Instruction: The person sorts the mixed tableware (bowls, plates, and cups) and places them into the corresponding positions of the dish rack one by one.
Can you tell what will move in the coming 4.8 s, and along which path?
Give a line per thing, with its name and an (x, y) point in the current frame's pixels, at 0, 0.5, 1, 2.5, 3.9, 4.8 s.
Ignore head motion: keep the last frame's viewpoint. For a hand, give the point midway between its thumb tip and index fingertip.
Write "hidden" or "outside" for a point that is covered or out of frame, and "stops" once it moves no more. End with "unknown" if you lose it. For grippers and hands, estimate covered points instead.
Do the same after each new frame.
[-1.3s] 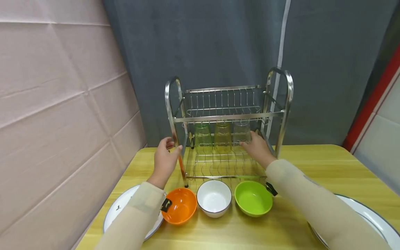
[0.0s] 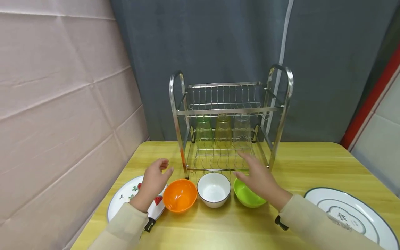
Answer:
orange plastic bowl: (180, 196) (180, 196) (180, 196) (179, 197) (196, 193) (200, 182)
left hand: (170, 166) (167, 180) (172, 183) (169, 186) (183, 186) (188, 174)
right hand: (237, 164) (235, 176) (233, 185) (220, 190) (198, 216) (205, 204)

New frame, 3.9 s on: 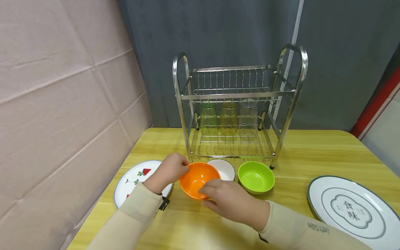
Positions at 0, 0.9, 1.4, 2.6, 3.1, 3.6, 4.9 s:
orange plastic bowl: (199, 180) (204, 169) (206, 160) (204, 139) stops
left hand: (187, 173) (192, 160) (191, 144) (183, 129) (186, 128) stops
right hand: (202, 202) (208, 191) (209, 179) (206, 139) (205, 136) stops

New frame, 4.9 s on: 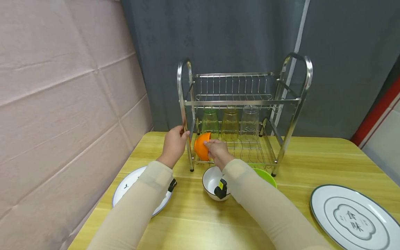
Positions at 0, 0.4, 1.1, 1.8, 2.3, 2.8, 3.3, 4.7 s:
left hand: (188, 133) (188, 133) (188, 132) (189, 134) (186, 135) (187, 141) (186, 148) (200, 172)
right hand: (204, 143) (202, 144) (200, 145) (204, 146) (205, 146) (215, 150) (221, 153) (242, 172)

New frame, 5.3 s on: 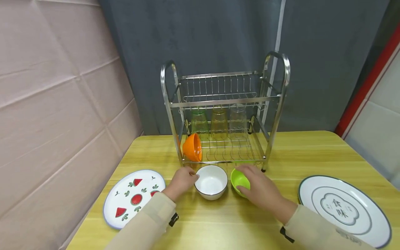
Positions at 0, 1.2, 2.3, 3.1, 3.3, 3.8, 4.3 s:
right hand: (237, 179) (234, 188) (223, 192) (213, 198) (214, 199) (216, 200) (216, 193)

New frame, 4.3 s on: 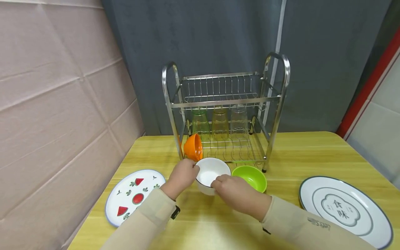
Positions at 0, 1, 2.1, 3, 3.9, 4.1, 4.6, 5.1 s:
white ribbed bowl: (212, 176) (216, 161) (218, 146) (218, 142) (215, 144) stops
left hand: (195, 171) (195, 149) (172, 138) (174, 132) (177, 130) (176, 130) (179, 134) (179, 135)
right hand: (216, 193) (218, 178) (224, 153) (222, 145) (218, 145) stops

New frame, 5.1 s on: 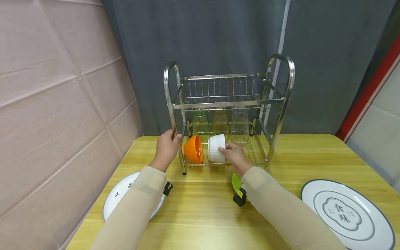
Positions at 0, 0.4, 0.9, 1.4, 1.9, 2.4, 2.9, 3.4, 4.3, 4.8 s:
left hand: (180, 136) (180, 136) (180, 137) (180, 136) (179, 137) (176, 140) (173, 144) (173, 150) (193, 165) (207, 171)
right hand: (220, 148) (221, 148) (222, 148) (224, 146) (225, 147) (227, 146) (229, 148) (236, 150) (247, 162) (250, 170)

